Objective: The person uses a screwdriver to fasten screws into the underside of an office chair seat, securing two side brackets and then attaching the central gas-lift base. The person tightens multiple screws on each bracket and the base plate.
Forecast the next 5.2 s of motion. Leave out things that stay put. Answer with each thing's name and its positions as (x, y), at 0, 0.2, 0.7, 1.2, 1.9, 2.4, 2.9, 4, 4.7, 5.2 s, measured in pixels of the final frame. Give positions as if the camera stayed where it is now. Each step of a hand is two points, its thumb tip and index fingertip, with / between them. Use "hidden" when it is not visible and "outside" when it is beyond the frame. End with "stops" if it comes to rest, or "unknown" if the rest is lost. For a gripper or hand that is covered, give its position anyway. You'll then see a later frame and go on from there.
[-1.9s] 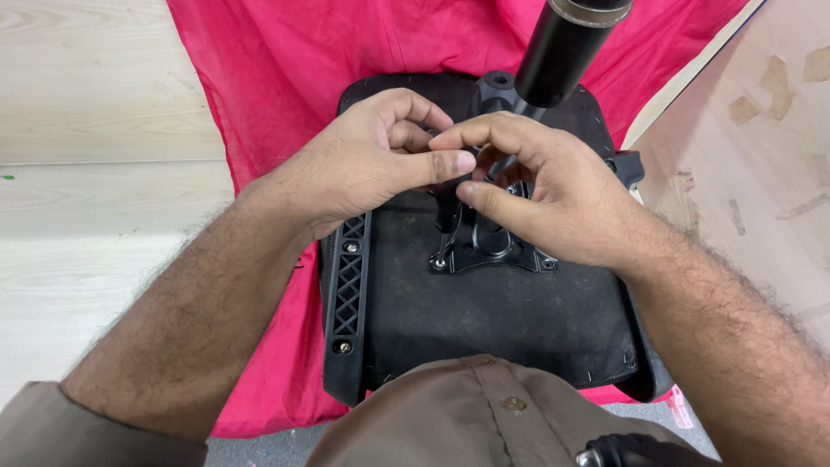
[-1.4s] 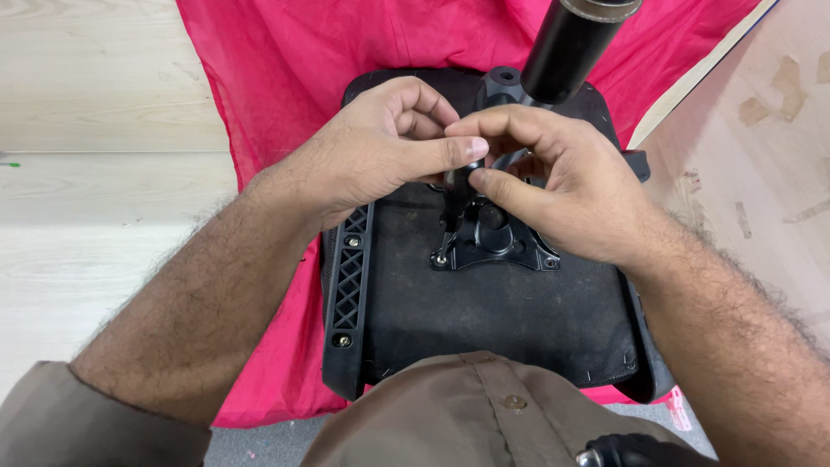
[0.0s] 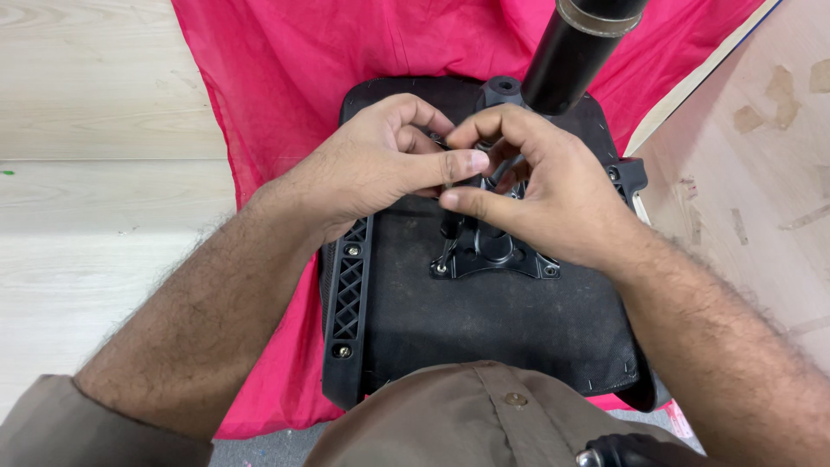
left hand: (477, 163)/(450, 138) (473, 152)/(441, 120) (470, 153)/(445, 125) (482, 164)/(460, 138) (479, 163)/(458, 141) (481, 168)/(461, 139) (477, 162)/(455, 126) (484, 157)/(452, 150) (478, 170)/(449, 145) (477, 171)/(459, 147)
right hand: (448, 199)/(463, 145) (456, 198)/(463, 164) (452, 196)/(462, 153) (442, 200)/(467, 156) (450, 208)/(456, 164) (458, 203)/(464, 158) (464, 206)/(461, 160) (442, 202)/(470, 167) (471, 202)/(445, 169) (462, 222)/(457, 167)

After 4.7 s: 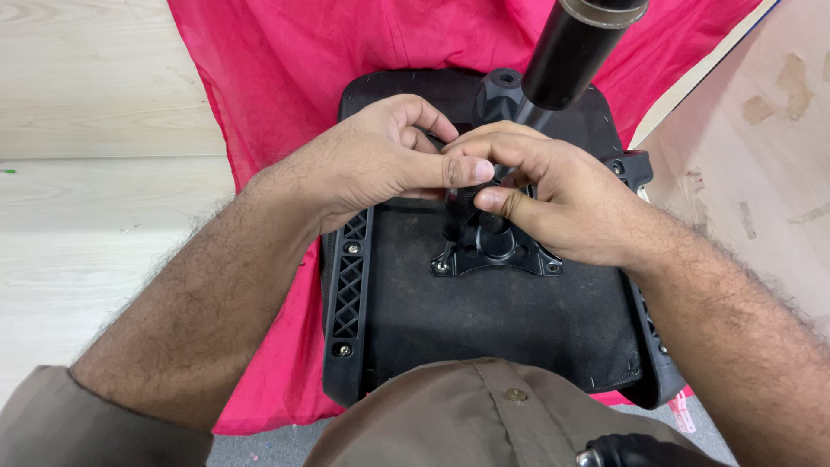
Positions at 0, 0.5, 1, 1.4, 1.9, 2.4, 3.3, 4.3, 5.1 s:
black-handled screwdriver: (459, 210) (457, 213) (463, 207) (463, 212) (461, 211) (463, 212) (463, 212) (490, 217) (582, 209)
silver screw: (441, 267) (439, 268) (445, 268) (444, 267) (448, 268) (449, 265) (436, 269) (345, 259) (345, 259)
left hand: (483, 165)/(453, 138) (482, 166)/(463, 141) (484, 159)/(465, 153) (490, 169)/(464, 150) (484, 161)/(465, 144) (478, 170)/(465, 153) (480, 162)/(475, 156) (286, 200)/(274, 209) (292, 278)/(282, 277)
right hand: (476, 197)/(449, 163) (467, 218)/(461, 161) (470, 194)/(456, 165) (477, 212)/(457, 163) (461, 212)/(474, 171) (477, 207)/(450, 175) (445, 237)/(467, 184) (479, 228)/(492, 194) (540, 188)/(545, 186)

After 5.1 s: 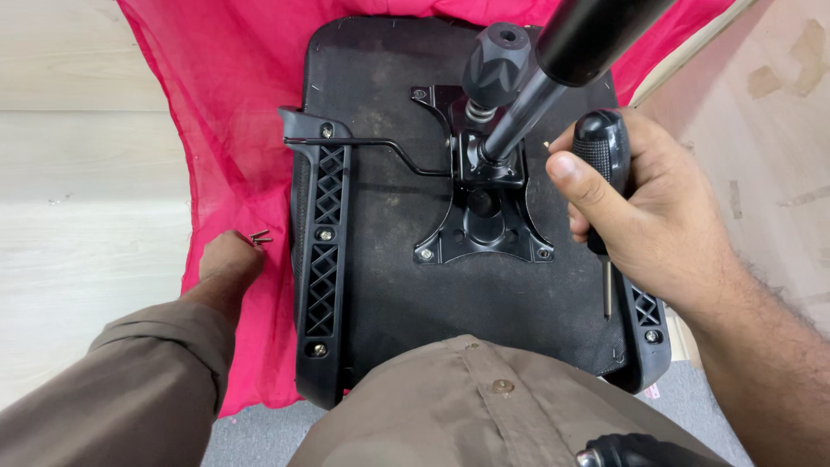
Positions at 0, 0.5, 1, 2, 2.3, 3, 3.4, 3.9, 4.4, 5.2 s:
black-handled screwdriver: (602, 188) (609, 183) (644, 179) (647, 197) (643, 196) (559, 170) (547, 179) (531, 184) (512, 181) (509, 182)
silver screw: hidden (240, 241) (160, 204) (451, 229) (451, 235) (451, 236) (454, 236) (462, 239) (476, 251) (485, 257)
silver screw: hidden hidden (144, 228) hidden hidden hidden hidden hidden (490, 120) hidden
left hand: (260, 248)/(249, 247) (244, 243)/(233, 243) (181, 207)/(172, 200) (449, 236)/(452, 223) (449, 240)/(450, 231) (452, 244)/(449, 224) (451, 247)/(452, 226) (450, 240)/(453, 222) (554, 139)/(518, 139) (551, 119)/(491, 85)
right hand: (557, 162)/(559, 159) (560, 165)/(567, 162) (601, 151)/(605, 160) (607, 170)/(607, 173) (603, 172)/(607, 179) (557, 162)/(552, 141) (543, 171)/(538, 153) (521, 184)/(515, 161) (470, 204)/(515, 154) (509, 187)/(524, 115)

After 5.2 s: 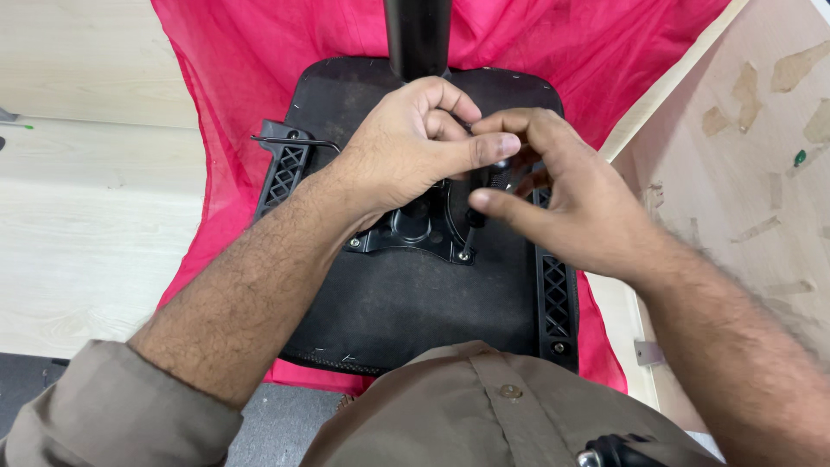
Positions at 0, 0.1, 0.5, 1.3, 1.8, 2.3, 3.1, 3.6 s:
left hand: (509, 144)/(475, 121) (504, 143)/(472, 118) (511, 153)/(473, 114) (500, 163)/(476, 132) (505, 141)/(471, 135) (511, 151)/(474, 125) (506, 149)/(461, 142) (509, 146)/(473, 140)
right hand: (480, 197)/(495, 142) (494, 193)/(490, 147) (469, 194)/(497, 140) (512, 190)/(488, 154) (491, 195)/(485, 149) (493, 210)/(494, 158) (485, 198)/(499, 161) (482, 191)/(482, 157)

